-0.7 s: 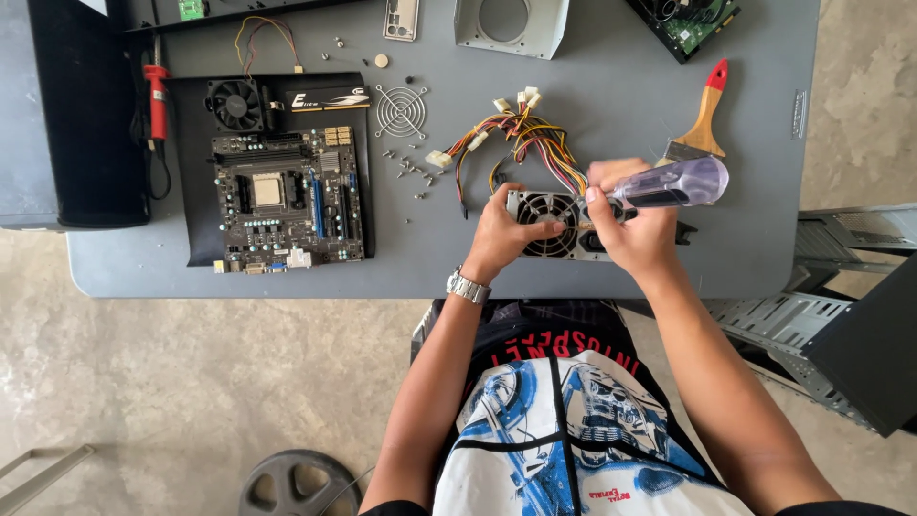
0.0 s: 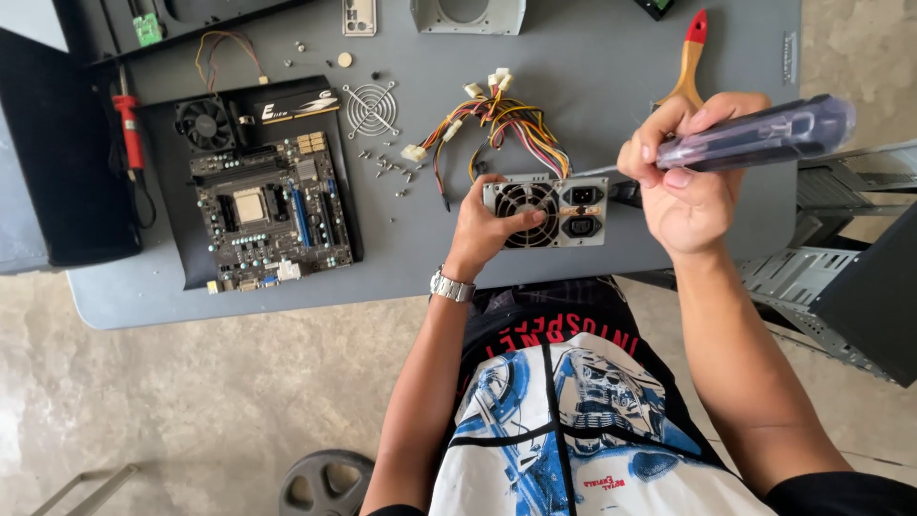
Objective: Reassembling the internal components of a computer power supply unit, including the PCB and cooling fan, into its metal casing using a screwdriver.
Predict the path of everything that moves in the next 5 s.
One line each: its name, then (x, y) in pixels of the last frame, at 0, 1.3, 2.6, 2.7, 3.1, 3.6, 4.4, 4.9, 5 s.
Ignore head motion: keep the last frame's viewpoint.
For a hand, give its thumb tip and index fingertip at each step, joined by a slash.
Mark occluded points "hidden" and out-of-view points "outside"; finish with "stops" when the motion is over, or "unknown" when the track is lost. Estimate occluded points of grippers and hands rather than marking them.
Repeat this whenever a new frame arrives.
screwdriver with translucent purple handle: (716, 148) (679, 165) (686, 199) (648, 213) (716, 153) (669, 158) (653, 165) (655, 163) (656, 150)
right hand: (669, 170)/(702, 133) (639, 187)/(659, 145) (728, 226)/(625, 197) (654, 255)/(612, 195) (655, 159)/(698, 122) (651, 191)/(636, 138) (621, 172)/(639, 136) (606, 143)/(630, 147) (615, 119)/(635, 131)

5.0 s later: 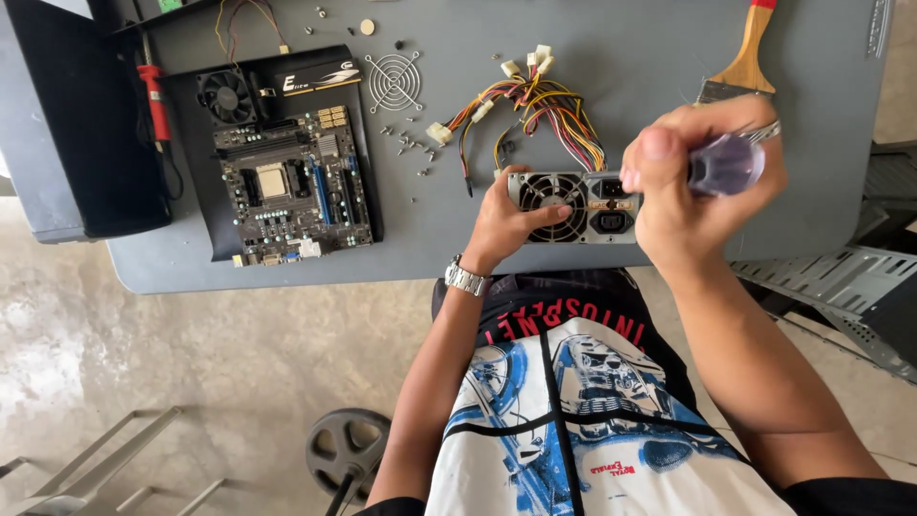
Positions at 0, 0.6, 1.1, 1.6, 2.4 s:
screwdriver with translucent purple handle: (702, 168) (780, 167) (836, 203) (790, 211) (738, 207)
left hand: (567, 210)/(533, 176) (457, 171)/(455, 173) (436, 152)/(433, 153) (515, 251)/(523, 235) (523, 266)/(531, 249)
right hand: (655, 132)/(679, 141) (756, 150)/(785, 134) outside/(903, 173) (900, 147)/(871, 166) (836, 130)/(802, 162)

